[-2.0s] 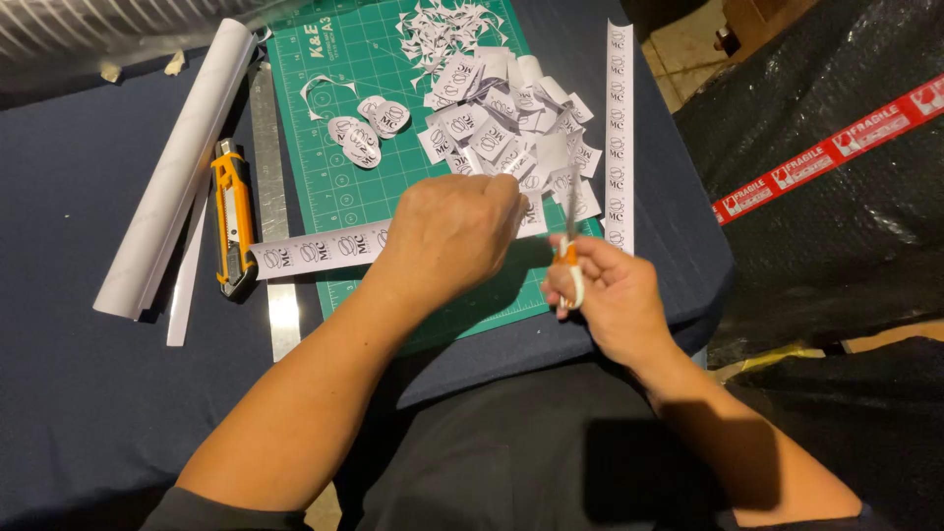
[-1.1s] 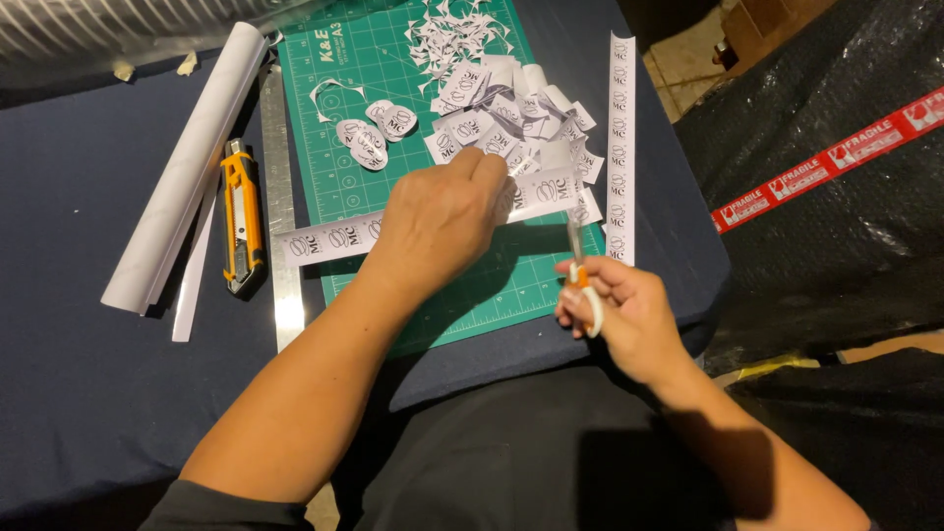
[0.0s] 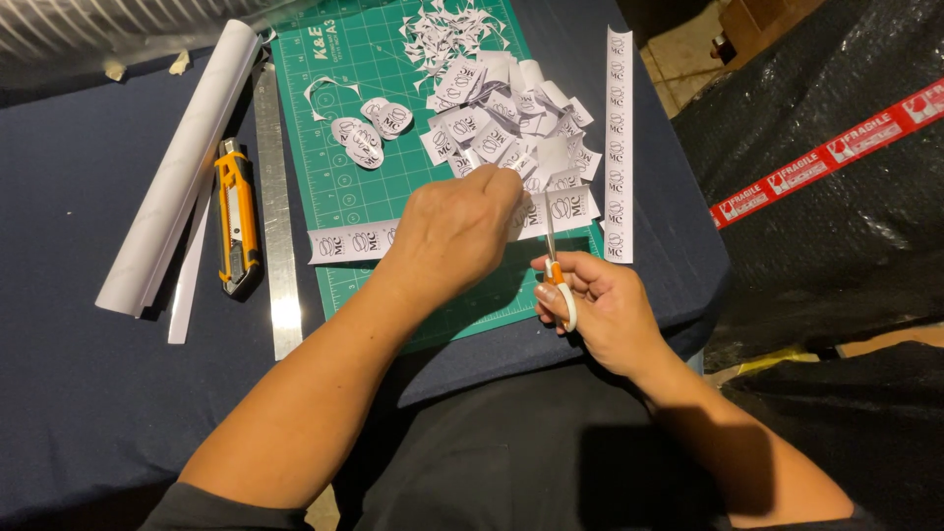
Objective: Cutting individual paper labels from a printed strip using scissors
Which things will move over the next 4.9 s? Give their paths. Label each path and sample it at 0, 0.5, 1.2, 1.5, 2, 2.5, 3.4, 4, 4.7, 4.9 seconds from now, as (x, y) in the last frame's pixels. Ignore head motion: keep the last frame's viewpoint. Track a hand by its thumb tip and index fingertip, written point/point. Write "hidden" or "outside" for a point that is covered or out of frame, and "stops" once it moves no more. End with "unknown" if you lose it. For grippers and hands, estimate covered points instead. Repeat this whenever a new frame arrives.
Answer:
orange and white scissors: (553, 263) (553, 262) (553, 263) (555, 262) (576, 246) (626, 215) (635, 227) (556, 272) (552, 261) (552, 262)
printed label strip: (450, 227) (451, 228) (451, 230) (444, 231) (430, 235) (432, 263) (467, 236) (451, 215) (455, 227) (456, 228)
left hand: (509, 197)/(502, 204) (512, 197)/(503, 204) (514, 200)/(501, 205) (517, 207)/(505, 209) (520, 208)/(507, 211) (508, 217)/(500, 221) (527, 232)/(526, 231) (506, 197)/(503, 204) (512, 208)/(506, 208) (512, 208)/(508, 209)
right hand: (539, 290)/(535, 265) (536, 291)/(536, 263) (538, 293)/(538, 262) (538, 291)/(540, 260) (553, 271)/(555, 249) (589, 230)/(604, 207) (589, 243)/(614, 214) (538, 303)/(539, 270) (534, 286)/(532, 262) (536, 288)/(533, 263)

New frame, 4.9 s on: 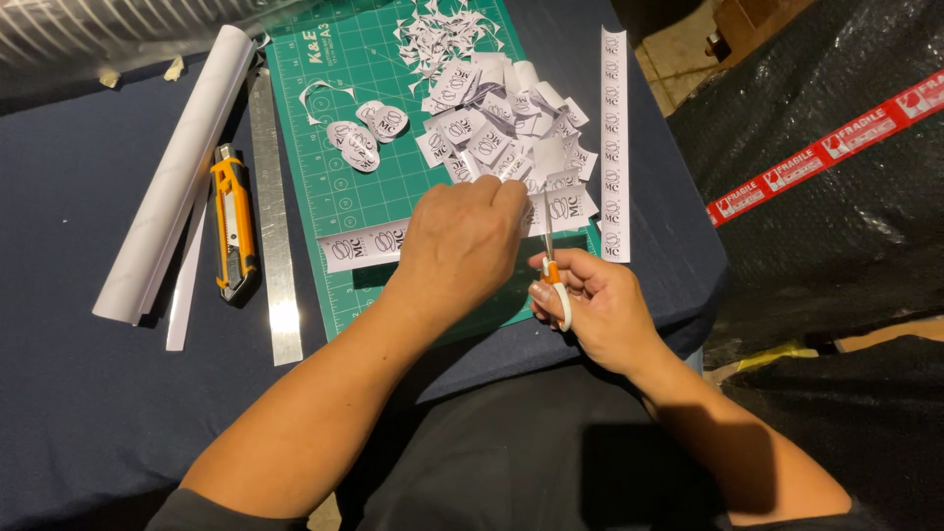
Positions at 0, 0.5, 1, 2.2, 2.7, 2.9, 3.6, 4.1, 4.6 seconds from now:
orange and white scissors: (550, 263) (548, 263) (547, 262) (634, 206) (579, 269) (565, 269) (565, 261) stops
printed label strip: (453, 230) (453, 230) (451, 230) (489, 227) (486, 212) (491, 217) (495, 223) (494, 221) (483, 221)
right hand: (534, 289)/(531, 264) (534, 289)/(531, 264) (531, 287)/(529, 262) (592, 223)/(612, 196) (559, 292)/(556, 268) (548, 295)/(545, 268) (548, 286)/(543, 266) stops

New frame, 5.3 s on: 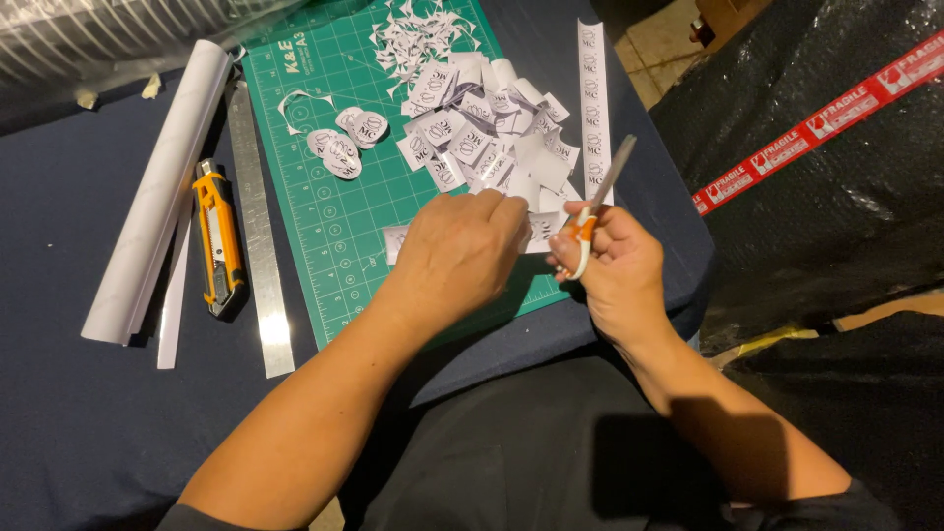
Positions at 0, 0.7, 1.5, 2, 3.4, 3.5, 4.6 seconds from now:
orange and white scissors: (593, 214) (545, 261) (543, 258) (540, 255) (540, 255) (540, 255) (591, 215)
printed label strip: (475, 237) (509, 214) (511, 213) (510, 212) (510, 210) (510, 210) (529, 244)
left hand: (516, 229)/(509, 222) (491, 204)/(485, 214) (497, 203)/(490, 209) (493, 204)/(486, 207) (495, 202)/(489, 204) (495, 201)/(488, 203) (515, 241)/(510, 240)
right hand: (553, 239)/(567, 209) (527, 288)/(526, 263) (527, 283)/(523, 260) (524, 283)/(521, 261) (525, 283)/(524, 259) (525, 284)/(524, 260) (552, 241)/(565, 215)

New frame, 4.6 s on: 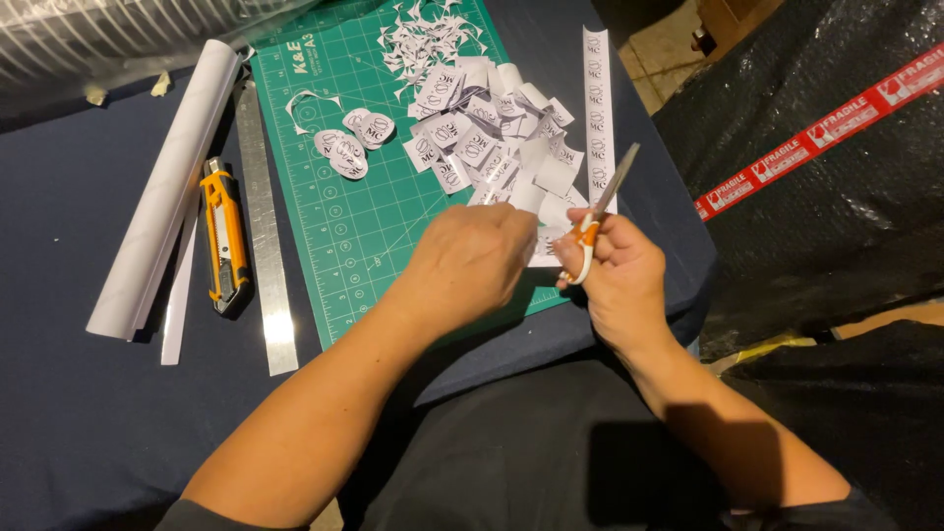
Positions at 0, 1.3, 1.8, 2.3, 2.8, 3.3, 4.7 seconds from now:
orange and white scissors: (596, 218) (548, 260) (545, 259) (544, 259) (618, 230) (657, 220) (659, 222)
printed label strip: (534, 246) (522, 215) (520, 213) (520, 215) (542, 233) (564, 250) (564, 250)
bunch of cut paper labels: (491, 131) (491, 131) (491, 131) (491, 131) (491, 131) (510, 135) (246, 45)
left hand: (521, 242)/(516, 241) (505, 204)/(499, 218) (504, 201)/(497, 215) (503, 203)/(499, 212) (514, 219)/(495, 212) (583, 189)/(517, 109) (213, 87)/(218, 49)
right hand: (557, 243)/(570, 218) (531, 284)/(528, 263) (528, 286)/(527, 264) (530, 286)/(528, 264) (592, 252)/(593, 232) (627, 237)/(631, 216) (632, 235)/(635, 217)

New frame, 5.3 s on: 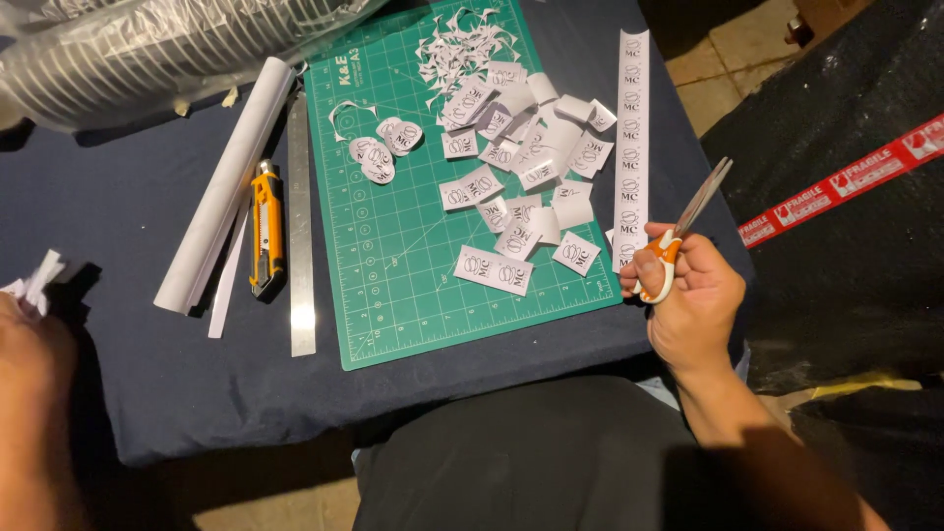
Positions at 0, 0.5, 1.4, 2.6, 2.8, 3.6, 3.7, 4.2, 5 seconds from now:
orange and white scissors: (674, 236) (681, 238) (695, 237) (691, 237) (647, 247) (602, 240) stops
printed label strip: (494, 270) (494, 270) hidden (516, 194) (554, 154) (582, 163) stops
bunch of cut paper labels: (32, 283) (75, 293) (87, 319) stops
left hand: (65, 295)/(30, 295) (60, 281)/(43, 305) (526, 220)/(534, 177) (489, 214)/(483, 214) (531, 166)/(539, 164) (577, 167)/(578, 172) stops
right hand: (643, 254)/(649, 234) (648, 254)/(653, 235) (662, 249)/(667, 227) (661, 257)/(663, 228) (620, 273)/(621, 245) (577, 260)/(580, 232) stops

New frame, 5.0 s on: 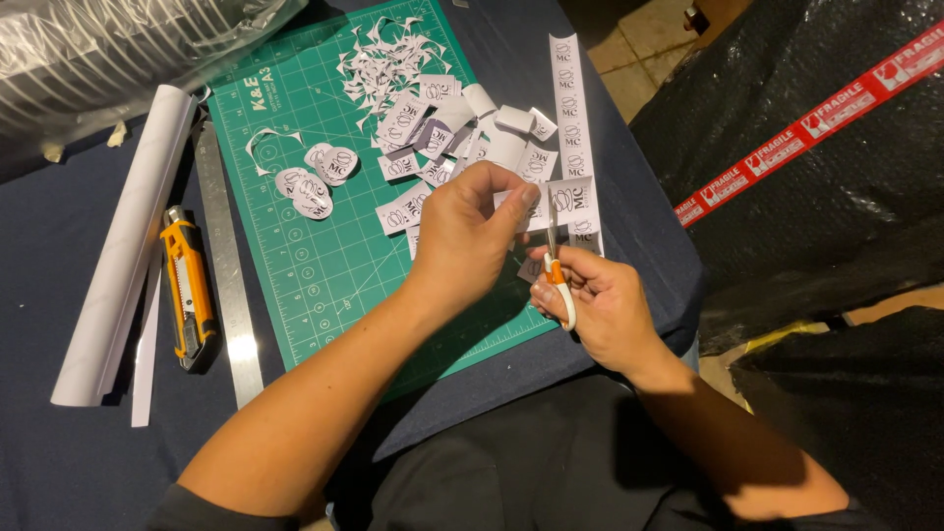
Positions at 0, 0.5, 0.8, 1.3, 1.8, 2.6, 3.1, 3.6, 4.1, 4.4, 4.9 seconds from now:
orange and white scissors: (555, 263) (552, 262) (552, 262) (551, 260) (552, 260) (549, 257) (628, 231) (607, 221) (655, 211) (647, 229) (666, 232)
printed label strip: (574, 142) (574, 142) (574, 142) (574, 142) (574, 142) (574, 142) (574, 142) (566, 137) (618, 107) (552, 110) (432, 210)
left hand: (525, 192)/(526, 193) (525, 192)/(526, 194) (525, 192)/(526, 194) (524, 190)/(525, 193) (525, 199)/(525, 202) (512, 199)/(514, 207) (542, 241)/(527, 225) (500, 246)/(493, 228) (563, 226)/(563, 210) (569, 193)/(572, 128) (519, 224)/(509, 226)
right hand: (536, 287)/(532, 254) (533, 286)/(532, 253) (534, 287)/(532, 255) (530, 287)/(532, 256) (534, 287)/(533, 257) (531, 286)/(532, 260) (597, 251)/(637, 213) (593, 241)/(612, 209) (624, 212)/(649, 190) (607, 242)/(627, 211) (618, 252)/(641, 213)

